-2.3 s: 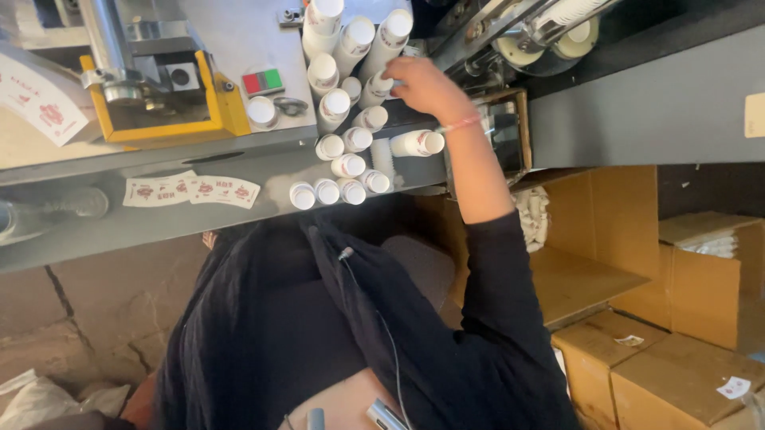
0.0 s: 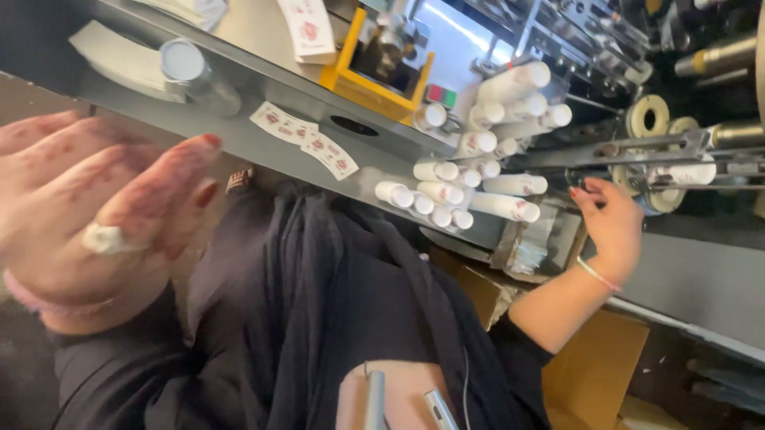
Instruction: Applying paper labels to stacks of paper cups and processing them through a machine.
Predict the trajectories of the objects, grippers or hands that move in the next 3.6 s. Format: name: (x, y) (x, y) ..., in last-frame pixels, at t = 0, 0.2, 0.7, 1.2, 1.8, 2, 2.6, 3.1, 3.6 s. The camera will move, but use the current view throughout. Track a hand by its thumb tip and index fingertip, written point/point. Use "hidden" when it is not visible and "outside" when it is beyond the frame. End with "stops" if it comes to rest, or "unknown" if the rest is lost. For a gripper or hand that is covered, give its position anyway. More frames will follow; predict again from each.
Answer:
thick stack of printed paper cup blanks: (197, 10) (197, 10) (197, 10) outside outside (213, 17) (229, 27) outside outside
left hand: (199, 157)/(206, 126) (154, 111)/(147, 93) outside outside outside (170, 2)/outside (169, 15)/outside outside outside
right hand: (573, 192)/(590, 182) (561, 214)/(571, 199) (297, 68)/(298, 54) outside outside outside (185, 28)/outside outside outside

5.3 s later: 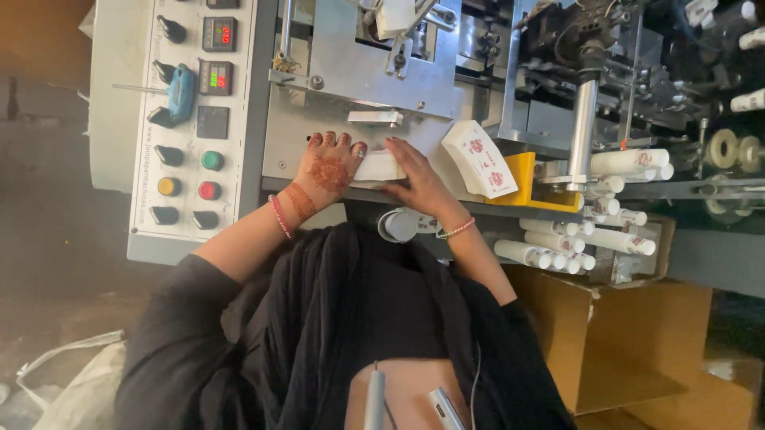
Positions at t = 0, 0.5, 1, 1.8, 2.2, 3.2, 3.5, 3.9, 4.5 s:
thick stack of printed paper cup blanks: (378, 167) outside hidden hidden hidden hidden hidden hidden hidden
stack of printed paper cup blanks: hidden hidden hidden (492, 143) (429, 203) (389, 202) (416, 183) (384, 166) (391, 163)
small bunch of printed paper cup blanks: hidden hidden hidden hidden hidden hidden hidden (471, 140) (420, 212)
left hand: (349, 169)/(356, 150) (301, 96)/(294, 92) (300, 132)/(295, 135) (397, 160)/(384, 160) (406, 216)/(401, 212) (388, 212)/(387, 199) (409, 174)/(409, 178) (375, 159)/(370, 145) (400, 221)/(396, 212)
right hand: (384, 191)/(388, 143) (622, 7)/outside unknown

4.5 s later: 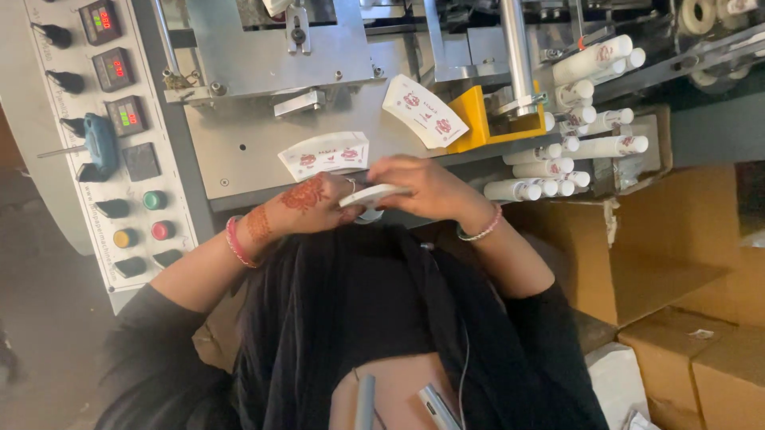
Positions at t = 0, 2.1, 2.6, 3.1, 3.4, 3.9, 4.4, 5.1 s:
small bunch of printed paper cup blanks: hidden hidden hidden hidden (419, 105) (433, 106) (389, 191) (368, 200)
right hand: (381, 203)/(380, 184) outside outside (335, 21)/(321, 7) (425, 135)/(430, 108) (435, 135)/(451, 118) (401, 194)/(403, 168) (383, 221)/(363, 195)

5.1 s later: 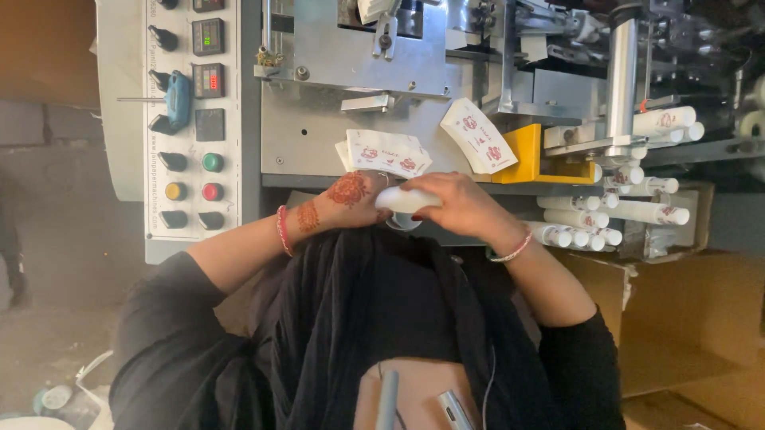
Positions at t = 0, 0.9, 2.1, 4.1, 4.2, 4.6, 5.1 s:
small bunch of printed paper cup blanks: (406, 199) (386, 143) hidden hidden hidden hidden hidden
small bunch of printed paper cup blanks: hidden hidden (427, 187) (414, 131) stops
small bunch of printed paper cup blanks: hidden hidden hidden (470, 134) (466, 142) (439, 189) (407, 193)
left hand: (391, 213)/(395, 188) (381, 172)/(371, 130) (400, 202)/(401, 197) (389, 151)/(385, 137) (402, 152)/(395, 149) (415, 200)/(414, 195) (407, 219)/(410, 189)
right hand: (418, 222)/(404, 192) (395, 184)/(389, 149) (432, 207)/(441, 179) (469, 154)/(484, 144) unknown

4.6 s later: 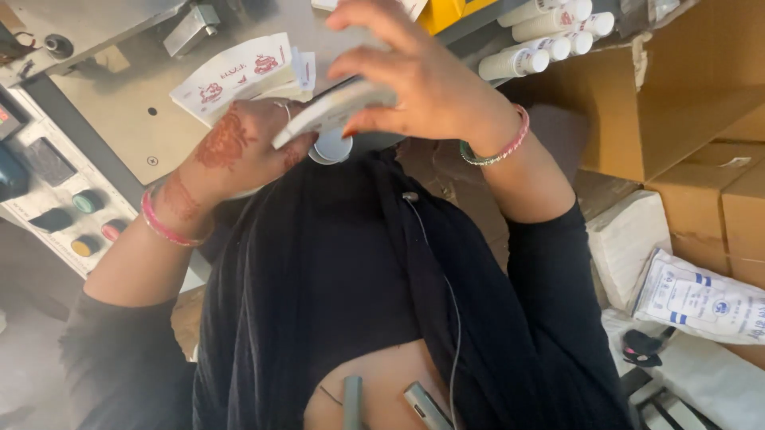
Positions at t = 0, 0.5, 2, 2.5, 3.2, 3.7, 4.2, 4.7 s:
stack of printed paper cup blanks: (241, 79) (241, 79) (261, 71) (260, 35) (198, 21) (164, 46) outside outside
small bunch of printed paper cup blanks: (329, 110) (290, 138) hidden hidden hidden hidden hidden hidden
left hand: (311, 135)/(310, 128) (315, 164)/(302, 122) (265, 109)/(243, 62) (270, 74)/(225, 15) (140, 32)/outside outside outside (52, 40)/(85, 39)
right hand: (344, 133)/(341, 92) (311, 138)/(311, 126) (283, 95)/(260, 44) (281, 75)/outside (239, 61)/outside (185, 57)/(170, 42) unknown

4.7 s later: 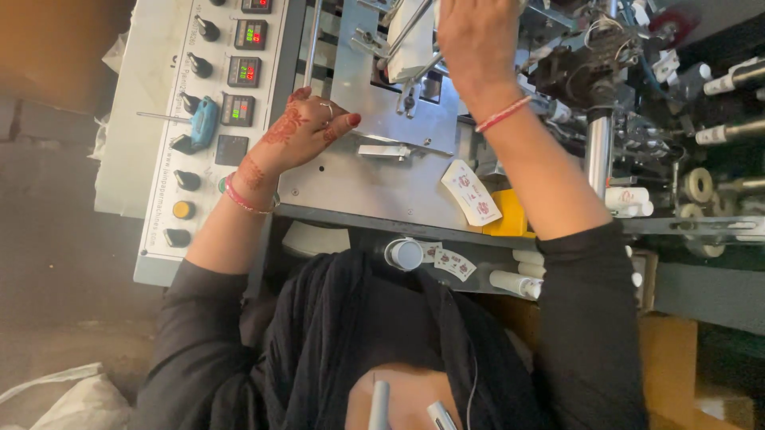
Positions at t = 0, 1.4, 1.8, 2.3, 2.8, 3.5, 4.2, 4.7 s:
single printed paper cup blank: (454, 264) (446, 260) (444, 279) (421, 251) (422, 253) (419, 208) hidden hidden
single printed paper cup blank: (430, 252) (430, 252) (430, 252) (431, 250) (431, 252) (447, 208) hidden hidden
left hand: (353, 120)/(347, 125) (405, 156)/(406, 157) (411, 184)/(407, 186) (424, 202)/(418, 201) (426, 213)/(418, 210) (415, 218)/(422, 199) (376, 202)/(383, 193) (372, 202)/(383, 194)
right hand: (443, 13)/(445, 5) (453, 266)/(460, 251) (444, 279)/(451, 274) (425, 258)/(418, 261) (424, 257)/(422, 258) (433, 218)/(434, 209) (416, 205)/(415, 193) (411, 204)/(415, 192)

